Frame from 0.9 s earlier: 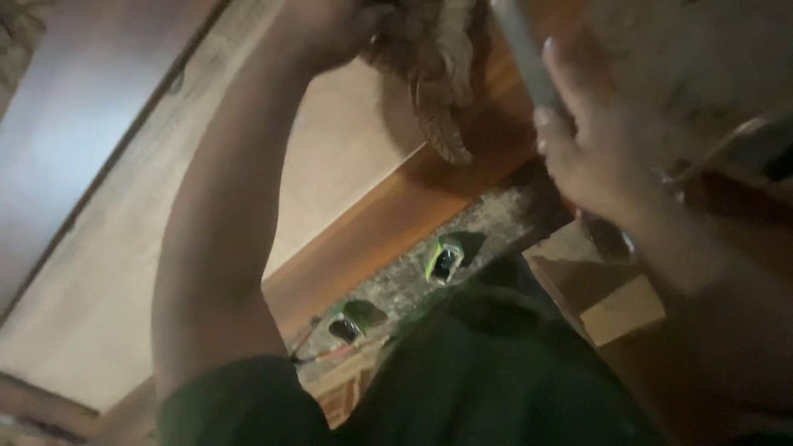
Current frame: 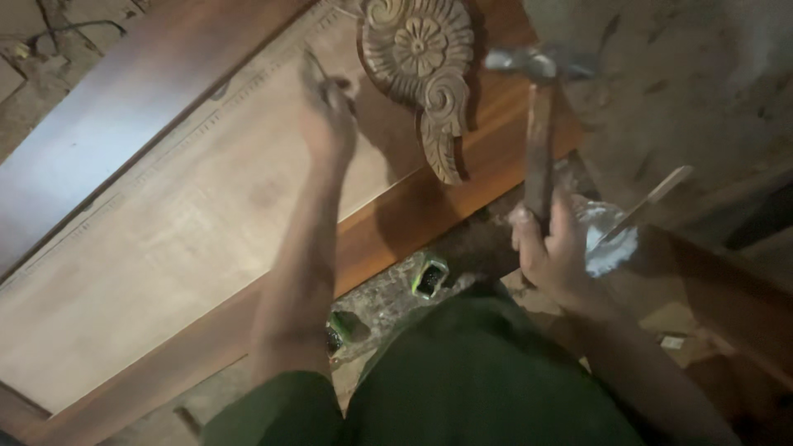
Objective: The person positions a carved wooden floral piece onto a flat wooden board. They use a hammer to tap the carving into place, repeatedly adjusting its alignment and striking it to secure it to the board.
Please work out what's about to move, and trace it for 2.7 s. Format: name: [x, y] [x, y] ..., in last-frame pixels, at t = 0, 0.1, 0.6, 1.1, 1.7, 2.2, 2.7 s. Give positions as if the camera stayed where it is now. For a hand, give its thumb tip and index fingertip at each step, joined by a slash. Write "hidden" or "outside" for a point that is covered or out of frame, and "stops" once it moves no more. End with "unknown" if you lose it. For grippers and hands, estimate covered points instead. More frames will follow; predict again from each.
hammer with wooden handle: [540, 146] [540, 147] [778, 189] outside outside outside outside
thin metal nail: [326, 94] [345, 95] [397, 141] [645, 130] outside outside outside
left hand: [329, 81]/[296, 45] [351, 107]/[325, 76] [409, 163]/[419, 143] outside outside outside outside
right hand: [522, 207]/[529, 194] [532, 212]/[533, 211] [719, 256]/[722, 249] outside outside outside outside

